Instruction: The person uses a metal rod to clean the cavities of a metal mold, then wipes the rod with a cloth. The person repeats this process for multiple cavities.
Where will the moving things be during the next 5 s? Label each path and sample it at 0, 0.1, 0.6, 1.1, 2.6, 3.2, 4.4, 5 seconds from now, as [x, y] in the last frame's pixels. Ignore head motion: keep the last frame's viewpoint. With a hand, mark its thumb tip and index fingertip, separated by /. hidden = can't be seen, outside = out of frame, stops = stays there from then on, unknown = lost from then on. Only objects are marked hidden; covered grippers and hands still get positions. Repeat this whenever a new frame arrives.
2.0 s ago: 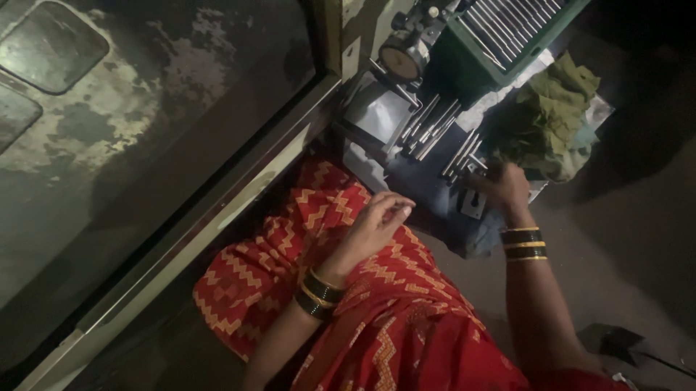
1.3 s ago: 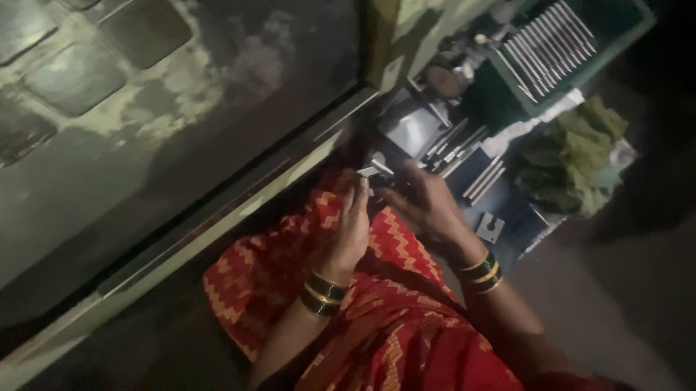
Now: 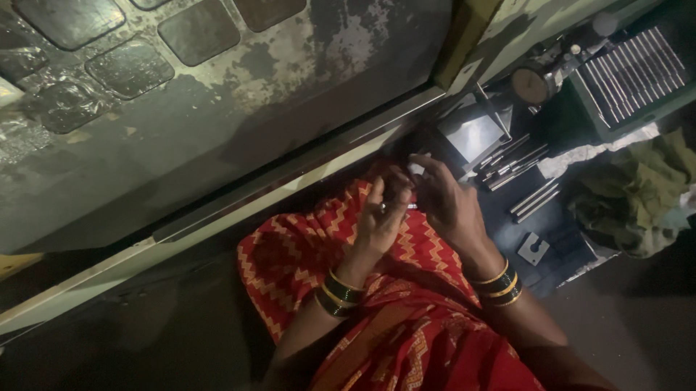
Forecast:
shiny steel rod: [408, 206] [408, 207] [410, 206] [398, 214] [566, 218] [652, 76] hidden hidden
notched metal gauge plate: [400, 204] [401, 204] [408, 207] [399, 210] [547, 230] [566, 231] stops
left hand: [407, 194]/[408, 178] [405, 193]/[408, 179] [393, 200]/[409, 183] [390, 182]/[387, 186] [468, 223]/[473, 232] [460, 217]/[466, 224] [459, 214]/[467, 221] [450, 215]/[458, 225]
right hand: [420, 192]/[419, 154] [425, 197]/[417, 154] [419, 186]/[414, 155] [414, 194]/[406, 158] [554, 224]/[572, 220] [636, 69]/[640, 64] [648, 160]/[666, 157] [561, 187]/[582, 163]

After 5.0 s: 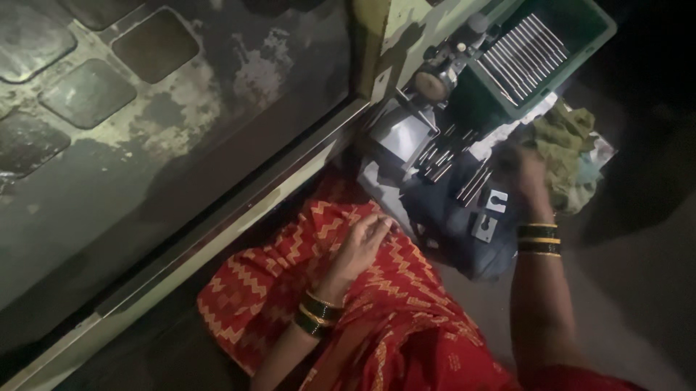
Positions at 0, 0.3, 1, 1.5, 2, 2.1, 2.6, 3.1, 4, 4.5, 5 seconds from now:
shiny steel rod: hidden hidden [480, 185] [431, 193] [311, 199] [274, 163] outside outside outside outside outside
left hand: [389, 221]/[399, 228] [386, 220]/[395, 225] [382, 222]/[390, 224] [277, 204]/[283, 192] [62, 195]/[50, 185] [2, 170]/outside outside outside outside outside outside
right hand: [488, 170]/[500, 144] [469, 200]/[475, 155] [473, 206]/[481, 200] [423, 206]/[420, 197] [259, 227]/[236, 189] [206, 183]/[194, 142] outside outside outside outside outside

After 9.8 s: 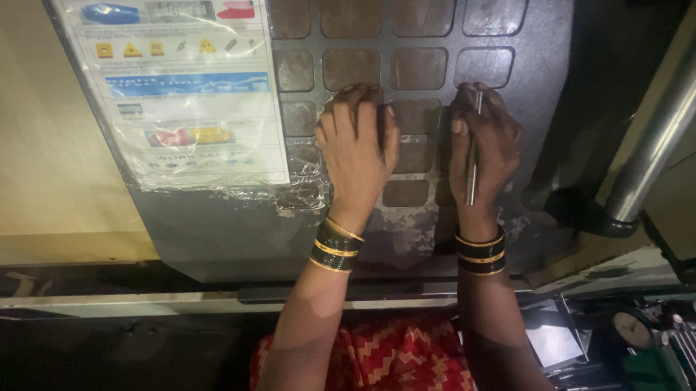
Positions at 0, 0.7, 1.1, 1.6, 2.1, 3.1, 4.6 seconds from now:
right hand: [459, 117]/[464, 104] [459, 116]/[462, 105] [459, 118]/[464, 103] [461, 116]/[465, 93] stops

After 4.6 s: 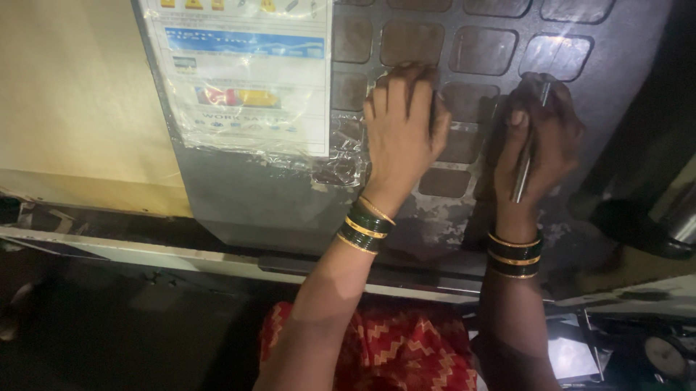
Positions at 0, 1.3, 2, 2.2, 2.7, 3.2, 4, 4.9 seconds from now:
left hand: [438, 102]/[431, 68] [439, 100]/[429, 72] [442, 96]/[429, 70] [443, 95]/[430, 69] [446, 90]/[433, 72] [441, 93]/[431, 70] stops

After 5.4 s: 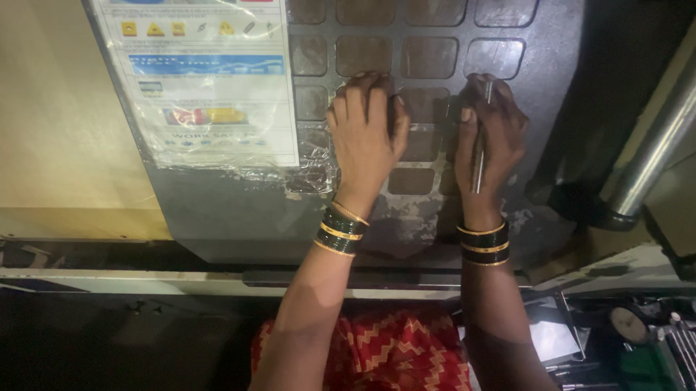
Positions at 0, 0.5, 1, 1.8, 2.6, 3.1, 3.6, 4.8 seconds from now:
shiny steel rod: [483, 137] [483, 136] [483, 135] [483, 135] [483, 134] [535, 155] [667, 169] [422, 179]
grey sliding machine door with window grid: [391, 123] [391, 123] [391, 123] [391, 123] [391, 123] [391, 123] [387, 123] [212, 120]
left hand: [397, 102]/[384, 75] [397, 102]/[384, 79] [397, 101]/[383, 79] [397, 102]/[383, 75] [398, 100]/[384, 76] [400, 94]/[382, 75] [399, 140]/[390, 100] [416, 200]/[386, 161]
right hand: [467, 108]/[472, 85] [468, 106]/[473, 84] [467, 107]/[473, 84] [469, 108]/[472, 87] [470, 106]/[474, 85] [553, 131]/[505, 107] [634, 158]/[628, 138] [398, 170]/[391, 167]

